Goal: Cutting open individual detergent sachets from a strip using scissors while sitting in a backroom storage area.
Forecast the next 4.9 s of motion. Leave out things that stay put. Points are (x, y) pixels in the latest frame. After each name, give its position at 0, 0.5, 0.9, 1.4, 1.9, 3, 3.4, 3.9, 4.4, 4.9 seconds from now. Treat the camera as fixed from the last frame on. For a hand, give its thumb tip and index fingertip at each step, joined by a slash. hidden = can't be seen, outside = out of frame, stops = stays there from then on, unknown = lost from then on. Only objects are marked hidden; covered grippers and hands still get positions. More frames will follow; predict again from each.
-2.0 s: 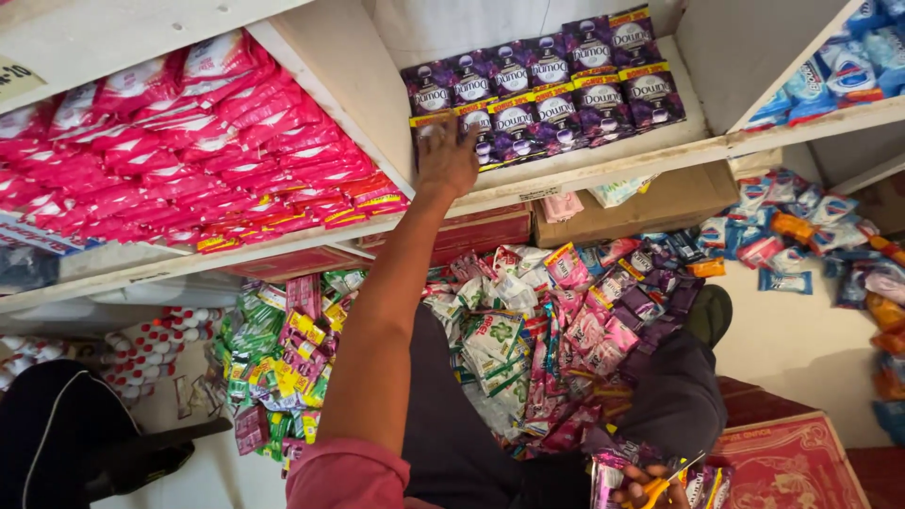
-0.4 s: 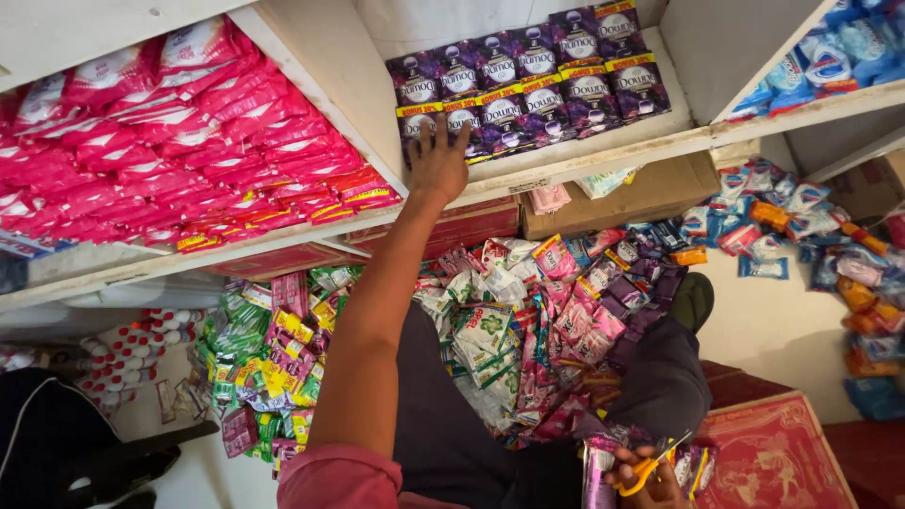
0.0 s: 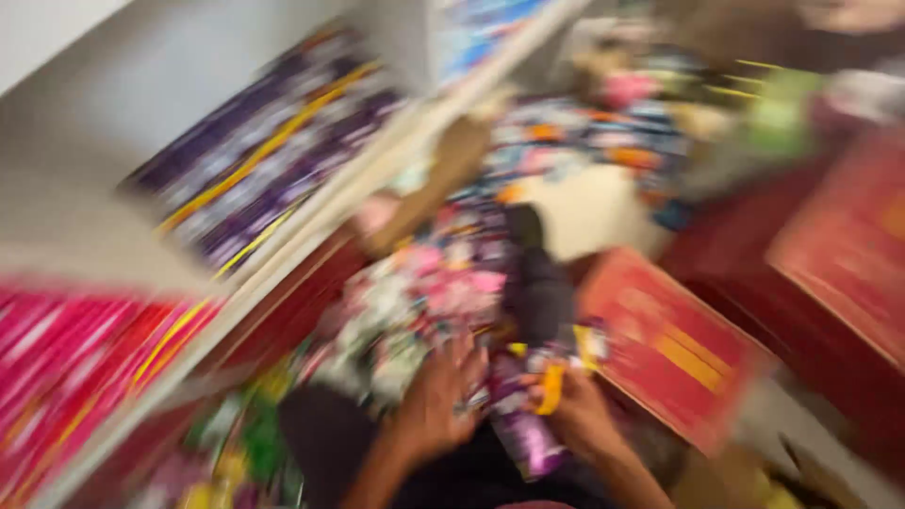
yellow-handled scissors: (552, 382) (597, 354) (571, 362) (569, 375) (523, 426) (535, 480) stops
strip of purple Downy sachets: (530, 396) (521, 366) (499, 360) (462, 353) (507, 341) (495, 374) (492, 376) (492, 378) stops
right hand: (539, 390)/(543, 369) (585, 359)/(579, 334) (547, 378)/(565, 328) (544, 387)/(581, 331) (506, 443)/(511, 395) outside/(515, 457) stops

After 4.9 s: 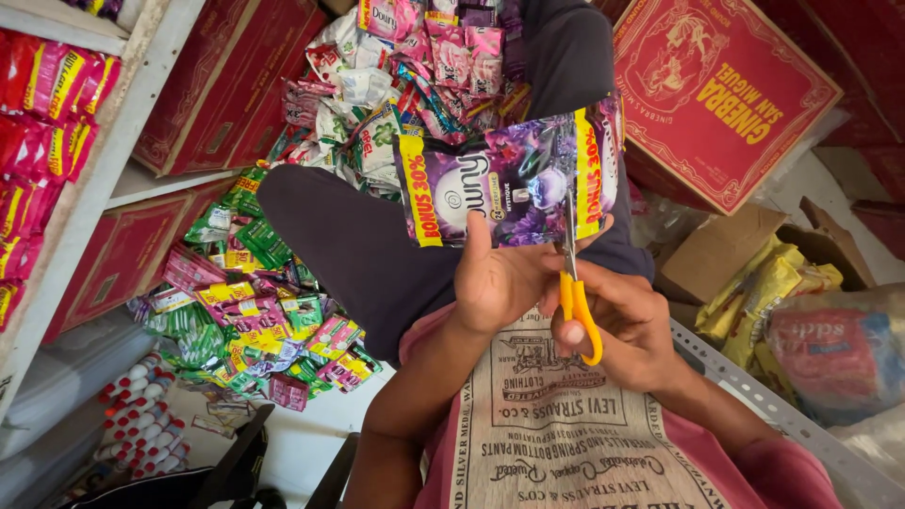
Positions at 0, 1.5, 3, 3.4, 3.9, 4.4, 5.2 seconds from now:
yellow-handled scissors: (573, 283) (573, 274) (574, 261) (565, 256) (564, 243) (551, 234) (526, 219)
strip of purple Downy sachets: (512, 177) (518, 196) (521, 193) (520, 191) (522, 188) (521, 176) (531, 164)
left hand: (460, 212)/(585, 220) (468, 234)/(563, 254) (468, 233)/(558, 246) (464, 227)/(541, 272) (465, 224)/(546, 259) (457, 219)/(530, 211) (456, 193)/(519, 221)
right hand: (563, 326)/(549, 263) (566, 311)/(554, 259) (567, 296)/(555, 249) (559, 292)/(550, 247) (559, 277)/(548, 235) (548, 265)/(535, 225) (520, 245)/(511, 209)

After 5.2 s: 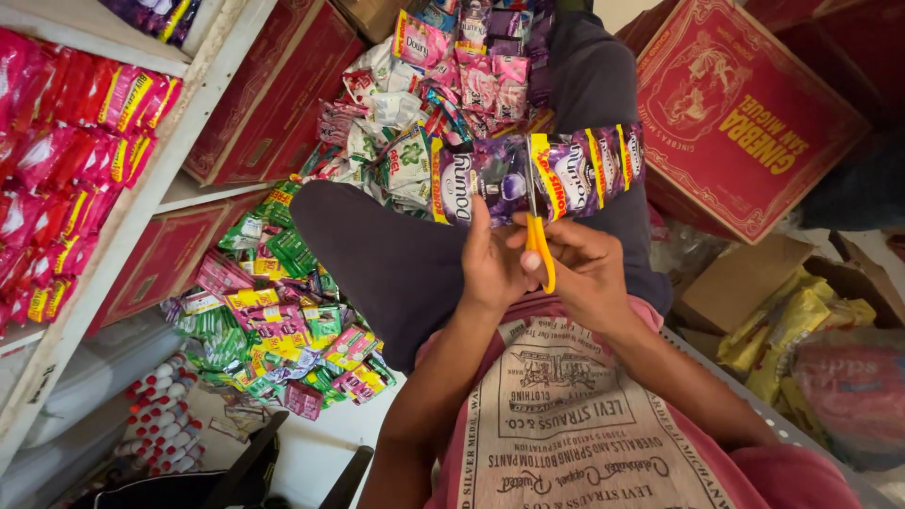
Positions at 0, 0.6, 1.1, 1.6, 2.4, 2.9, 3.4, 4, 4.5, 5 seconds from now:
yellow-handled scissors: (536, 230) (526, 241) (515, 99) (544, 104) (609, 274) (557, 293) (551, 288) (556, 280) stops
strip of purple Downy sachets: (544, 175) (591, 151) (591, 151) (537, 151) (528, 144) (525, 146) (521, 147) (520, 152) stops
single purple Downy sachet: hidden (464, 159) (475, 177) hidden hidden hidden hidden hidden hidden hidden
left hand: (470, 203)/(531, 232) (442, 167)/(507, 139) (467, 174)/(469, 164) (482, 176)/(483, 161) (451, 149)/(504, 110) (448, 153)/(493, 114) (444, 155)/(493, 120) (449, 161)/(512, 128) (448, 166)/(521, 125) (448, 168)/(491, 126)
right hand: (529, 256)/(522, 220) (529, 264)/(505, 233) (526, 124)/(529, 106) (540, 133)/(523, 102) (614, 331)/(570, 274) (553, 335)/(525, 291) (547, 327)/(522, 281) (551, 319)/(528, 276) stops

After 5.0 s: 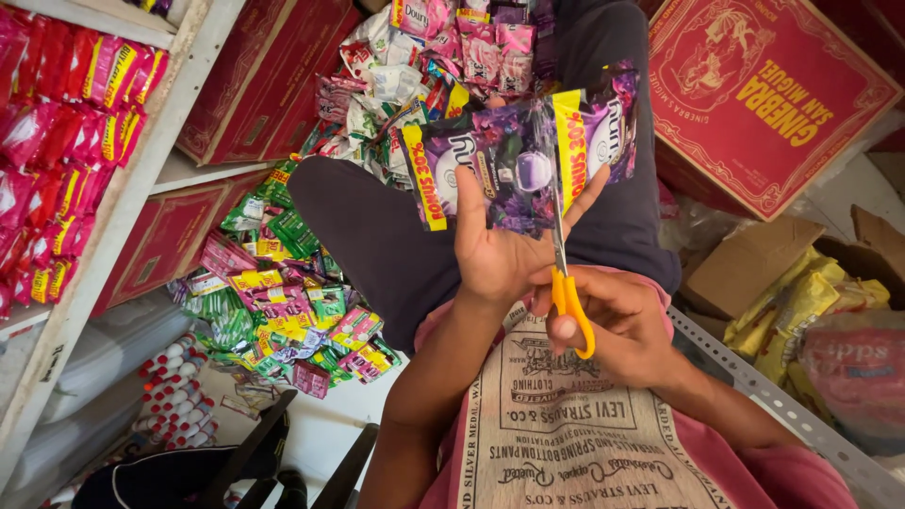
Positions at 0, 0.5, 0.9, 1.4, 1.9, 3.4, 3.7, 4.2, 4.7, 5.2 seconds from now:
yellow-handled scissors: (563, 280) (567, 275) (568, 270) (564, 269) (569, 260) (572, 246) (568, 242) (656, 263) (632, 160) (535, 80)
strip of purple Downy sachets: (526, 158) (533, 164) (536, 170) (535, 174) (539, 181) (548, 190) (550, 186) (609, 131) (600, 173) (506, 140)
single purple Downy sachet: hidden hidden hidden hidden hidden hidden hidden (480, 183) (467, 169) (478, 128)
left hand: (454, 168)/(499, 124) (460, 170)/(506, 118) (461, 176)/(513, 123) (461, 180)/(512, 132) (470, 187)/(520, 130) (479, 200)/(524, 148) (476, 198)/(522, 145) (458, 181)/(500, 130) (479, 171)/(512, 152) (573, 200)/(580, 175)
right hand: (557, 324)/(537, 282) (559, 318)/(539, 274) (559, 311)/(538, 270) (557, 309)/(539, 270) (560, 298)/(546, 260) (567, 285)/(556, 246) (559, 281)/(548, 254) (636, 276)/(626, 230) (615, 196)/(610, 140) (523, 135)/(533, 47)

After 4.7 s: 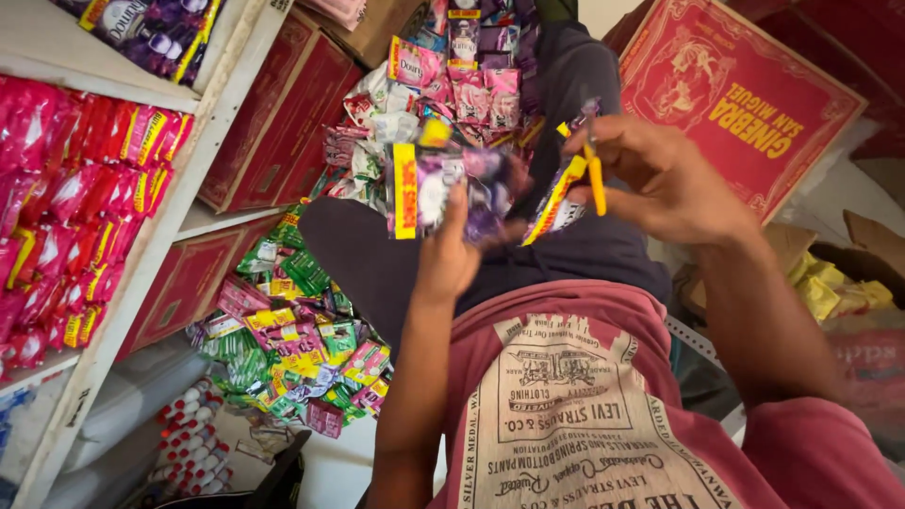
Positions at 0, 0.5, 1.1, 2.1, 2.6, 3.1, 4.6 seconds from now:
yellow-handled scissors: (594, 170) (496, 107) (560, 304) (554, 267) (552, 265) (552, 264) (549, 255)
strip of purple Downy sachets: (566, 184) (483, 161) (485, 150) (478, 158) (475, 158) (475, 158) (481, 170)
single purple Downy sachet: (450, 191) (452, 155) (457, 96) stops
left hand: (461, 192)/(491, 173) (555, 213)/(560, 189) (462, 161)/(542, 123) (470, 166)/(550, 124) (469, 168)/(543, 128) (472, 168)/(544, 123) (479, 180)/(551, 140)
right hand: (584, 204)/(570, 153) (491, 155)/(491, 78) (558, 349)/(533, 288) (551, 310)/(530, 261) (549, 307)/(528, 260) (551, 304)/(529, 257) (547, 296)/(527, 252)

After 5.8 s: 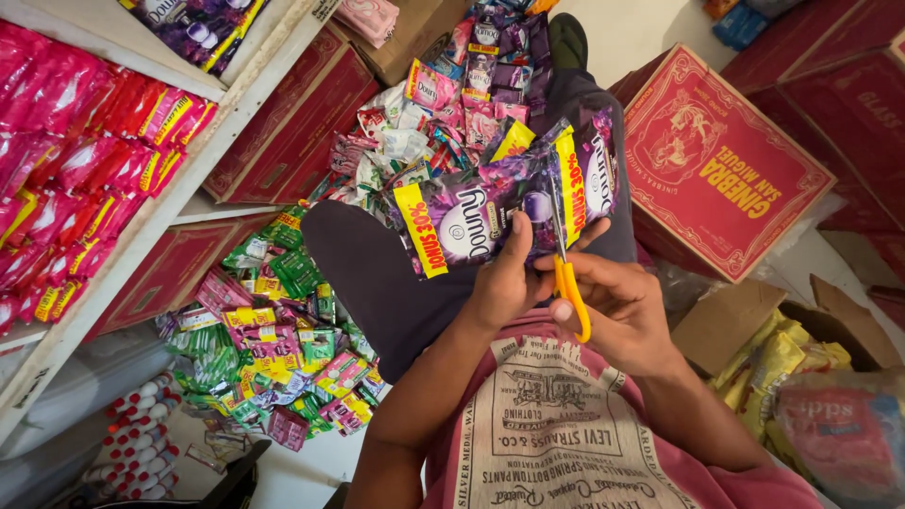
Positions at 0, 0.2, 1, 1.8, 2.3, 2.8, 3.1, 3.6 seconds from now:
strip of purple Downy sachets: (512, 198) (515, 198) (516, 204) (515, 208) (516, 211) (524, 209) (531, 206) (532, 203)
left hand: (517, 213)/(583, 197) (517, 213)/(585, 203) (512, 219)/(571, 219) (513, 224)/(559, 225) (514, 228)/(564, 241) (516, 224)/(561, 234) (524, 226)/(555, 240) (502, 218)/(568, 201)
right hand: (557, 307)/(546, 262) (559, 307)/(547, 263) (556, 305)/(545, 265) (556, 296)/(545, 261) (554, 294)/(545, 258) stops

